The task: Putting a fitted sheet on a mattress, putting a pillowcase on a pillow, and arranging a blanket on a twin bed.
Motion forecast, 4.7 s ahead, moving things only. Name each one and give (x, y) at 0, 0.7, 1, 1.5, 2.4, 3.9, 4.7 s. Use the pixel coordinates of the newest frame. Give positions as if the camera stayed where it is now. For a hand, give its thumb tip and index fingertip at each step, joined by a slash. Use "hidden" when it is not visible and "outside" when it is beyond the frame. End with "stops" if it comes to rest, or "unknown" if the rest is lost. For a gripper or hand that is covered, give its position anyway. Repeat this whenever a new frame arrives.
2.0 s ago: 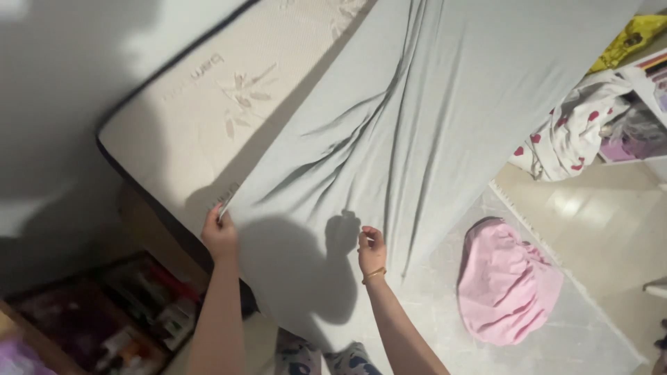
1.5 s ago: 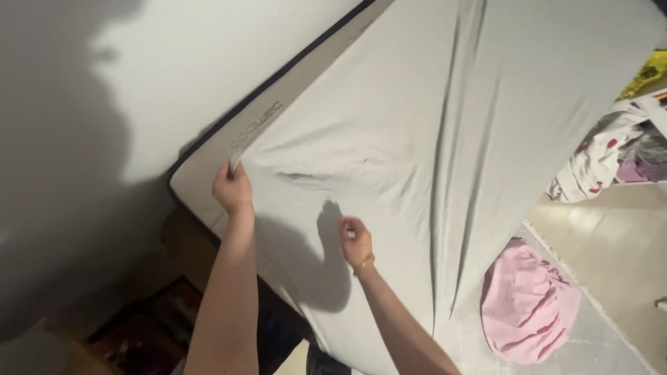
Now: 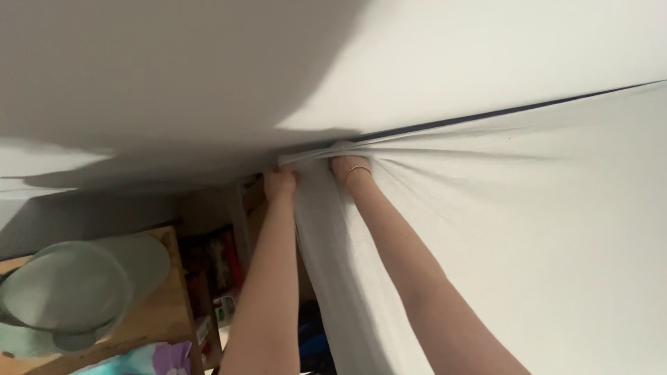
light gray fitted sheet: (500, 240) (496, 232) (514, 227) (530, 228) (517, 235) (516, 258) (651, 316)
left hand: (286, 163)/(289, 167) (295, 153)/(291, 160) (325, 147)/(321, 157) (329, 179)/(337, 186) (317, 245)/(316, 250) (354, 346)/(333, 335) (370, 333)/(328, 313)
right hand: (338, 160)/(337, 156) (319, 169)/(333, 145) (346, 174)/(362, 182) (382, 184)/(389, 158) (385, 214)/(392, 192) (321, 295)/(322, 280) (411, 330)/(430, 299)

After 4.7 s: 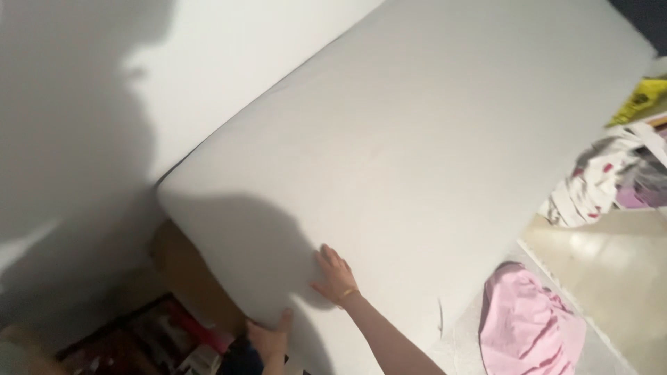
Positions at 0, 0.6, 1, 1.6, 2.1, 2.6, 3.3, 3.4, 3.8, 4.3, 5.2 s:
light gray fitted sheet: (417, 167) (417, 167) (419, 154) (411, 156) (425, 152) (411, 135) (419, 112) (422, 106) (416, 115) (411, 122) (387, 162)
left hand: (291, 308)/(253, 314) (386, 272)/(379, 249) (419, 283)/(416, 267) (440, 285)/(437, 275) (356, 203)/(352, 192) (276, 102)/(270, 101) (297, 70)/(294, 65) (297, 64)/(303, 56) (272, 93)/(281, 78) (272, 92)/(265, 102) (279, 183)/(266, 165)
right hand: (312, 285)/(317, 251) (418, 274)/(430, 261) (448, 267)/(449, 284) (471, 282)/(462, 293) (419, 222)/(426, 221) (311, 162)/(322, 145) (311, 160)/(322, 142) (313, 155)/(325, 137) (314, 159)/(325, 140) (313, 159)/(324, 139) (302, 178)/(313, 155)

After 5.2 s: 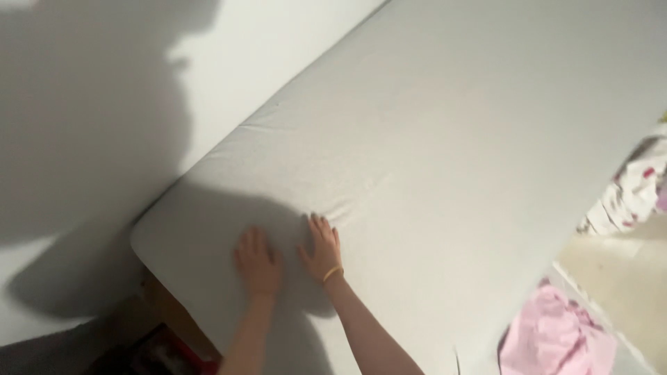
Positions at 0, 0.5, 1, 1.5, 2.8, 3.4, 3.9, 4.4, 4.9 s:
left hand: (274, 250)/(259, 230) (384, 328)/(380, 300) outside/(421, 362) outside/(414, 366) outside outside outside outside outside
right hand: (300, 244)/(312, 215) (396, 304)/(407, 281) outside/(453, 371) (438, 372)/(439, 367) outside outside outside outside outside

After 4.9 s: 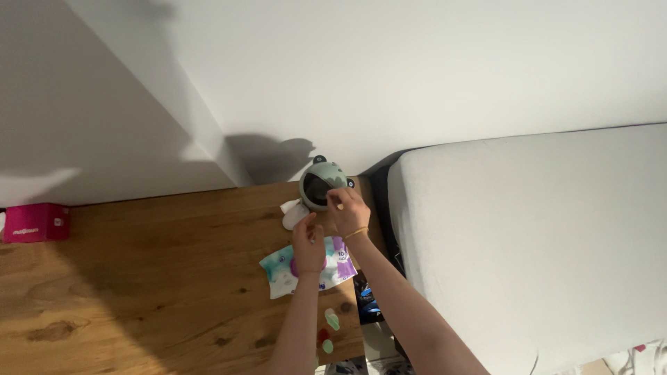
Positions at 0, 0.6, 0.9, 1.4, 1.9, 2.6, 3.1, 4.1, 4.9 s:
white blanket with red hearts: (644, 359) (644, 359) (644, 359) (644, 359) (644, 359) (644, 359) (644, 359) (644, 359) (645, 342)
left hand: (319, 226)/(315, 215) (319, 223)/(314, 212) (314, 227)/(308, 213) (321, 232)/(316, 221) (503, 294)/(509, 283) outside outside outside outside
right hand: (330, 197)/(330, 192) (339, 188)/(340, 176) (323, 214)/(325, 187) (336, 232)/(331, 213) (523, 299)/(531, 283) outside outside outside (665, 335)/outside

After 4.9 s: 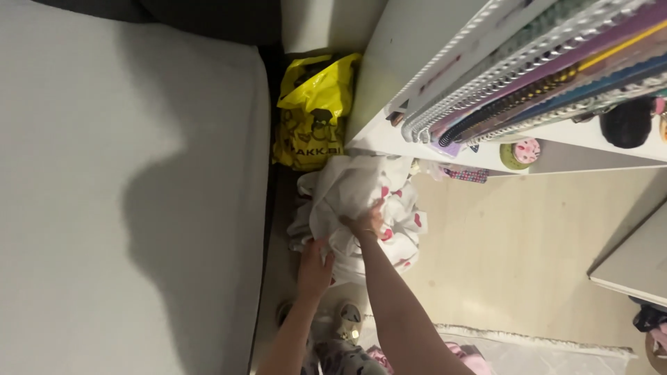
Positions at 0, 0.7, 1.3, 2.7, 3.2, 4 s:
white blanket with red hearts: (356, 211) (344, 230) (176, 281) outside stops
white pillow with red hearts: hidden (375, 237) (375, 237) (375, 237) (375, 237) (370, 213)
left hand: (331, 254)/(326, 238) (344, 296)/(322, 267) outside outside (343, 342)/(332, 308) (322, 211)/(318, 201)
right hand: (341, 218)/(381, 199) (361, 291)/(344, 287) outside outside (364, 302)/(377, 265) (318, 202)/(315, 188)

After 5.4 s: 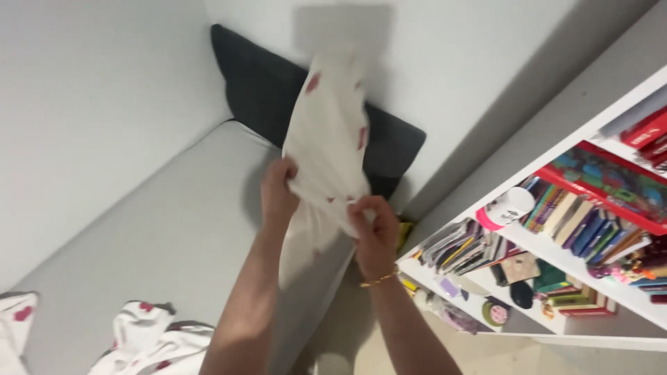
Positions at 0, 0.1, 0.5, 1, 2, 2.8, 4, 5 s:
light gray fitted sheet: (167, 255) (167, 255) (167, 255) (167, 255) (191, 153) (186, 169) (154, 182) (157, 177)
white pillow with red hearts: (325, 156) (320, 139) (256, 216) (224, 211) stops
left hand: (294, 186)/(294, 177) (289, 177)/(291, 169) (273, 294)/(275, 292) (262, 227)/(262, 223) (273, 155)/(273, 152) (270, 165)/(267, 157) (210, 161)/(196, 158) (210, 159)/(196, 156)
right hand: (352, 216)/(356, 217) (350, 221)/(352, 219) (302, 284)/(306, 273) (299, 208)/(302, 199) (278, 180)/(288, 178) (283, 165)/(290, 167) (230, 146)/(232, 145) (247, 135)/(251, 136)

